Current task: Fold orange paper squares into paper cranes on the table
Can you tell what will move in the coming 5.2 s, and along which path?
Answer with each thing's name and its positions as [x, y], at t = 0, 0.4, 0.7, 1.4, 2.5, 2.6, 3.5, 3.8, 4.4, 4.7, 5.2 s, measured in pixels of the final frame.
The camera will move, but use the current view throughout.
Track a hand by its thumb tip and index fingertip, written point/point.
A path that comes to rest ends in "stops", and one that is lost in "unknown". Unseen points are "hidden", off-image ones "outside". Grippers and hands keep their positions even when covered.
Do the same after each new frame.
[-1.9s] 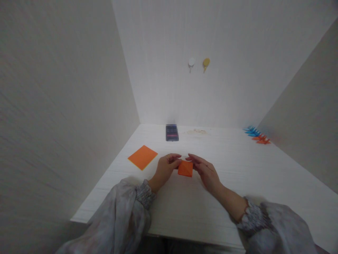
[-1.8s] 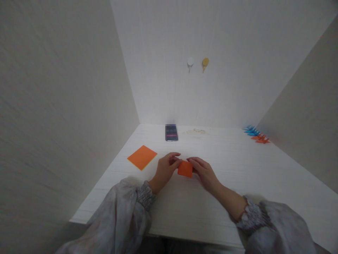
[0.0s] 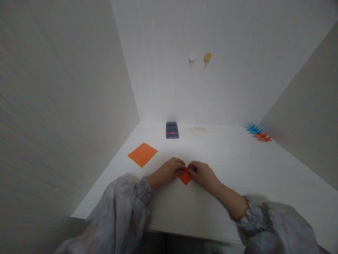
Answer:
left hand: [186, 171]/[190, 171] [187, 176]/[192, 175] [188, 181]/[191, 175] [188, 185]/[188, 171] [187, 185]/[188, 172] [187, 186]/[188, 172] [185, 186]/[185, 169] [181, 186]/[181, 172] [187, 177]/[192, 167] [190, 181]/[193, 174] [188, 178]/[191, 174]
right hand: [189, 170]/[187, 170] [189, 171]/[189, 171] [189, 172]/[188, 171] [190, 174]/[186, 169] [195, 175]/[189, 170] [194, 177]/[187, 174] [192, 176]/[188, 176] [192, 176]/[188, 176] [193, 175]/[193, 177] [195, 175]/[192, 175] [197, 182]/[191, 176]

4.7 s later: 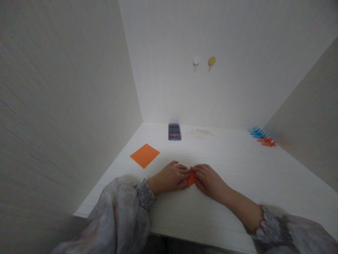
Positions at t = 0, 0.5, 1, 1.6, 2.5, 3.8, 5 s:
right hand: [196, 179]/[193, 179] [198, 186]/[192, 180] [197, 187]/[191, 182] [194, 186]/[191, 187] [195, 185]/[192, 185] [191, 178]/[193, 180] [189, 177]/[191, 179]

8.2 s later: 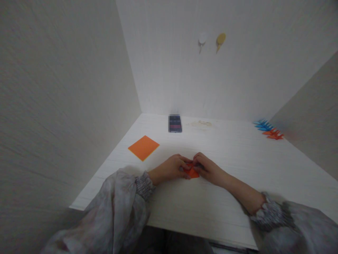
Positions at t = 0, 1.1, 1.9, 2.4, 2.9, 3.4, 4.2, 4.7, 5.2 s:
left hand: [193, 180]/[195, 173] [194, 180]/[197, 171] [194, 180]/[198, 172] [194, 181]/[197, 172] [194, 181]/[196, 174] [195, 181]/[199, 171] [195, 177]/[194, 169] [191, 183]/[200, 172] [193, 184]/[201, 169]
right hand: [195, 168]/[195, 168] [196, 166]/[196, 168] [193, 171]/[195, 167] [196, 168]/[196, 167] [192, 174]/[195, 167] [199, 169]/[197, 166] stops

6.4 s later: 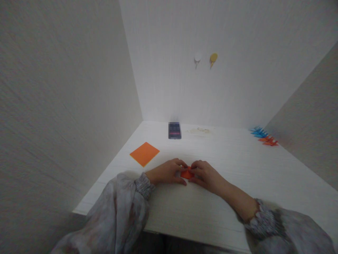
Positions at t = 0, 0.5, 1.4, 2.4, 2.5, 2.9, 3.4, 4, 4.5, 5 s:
left hand: [186, 186]/[192, 174] [187, 182]/[190, 177] [186, 173]/[185, 178] [185, 170]/[185, 172] [186, 170]/[184, 173] [186, 171]/[183, 173] [186, 174]/[183, 172] [184, 171]/[184, 169] [186, 175]/[186, 170] [185, 174]/[185, 168]

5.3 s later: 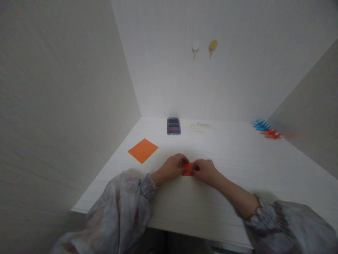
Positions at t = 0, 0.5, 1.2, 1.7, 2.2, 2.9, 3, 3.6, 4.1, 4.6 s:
right hand: [193, 170]/[194, 174] [194, 170]/[194, 173] [195, 172]/[193, 169] [195, 172]/[194, 172] [196, 174]/[195, 173] [193, 168]/[189, 168] [192, 168]/[188, 168] [193, 175]/[187, 175] [194, 178]/[189, 178] [195, 178]/[188, 177]

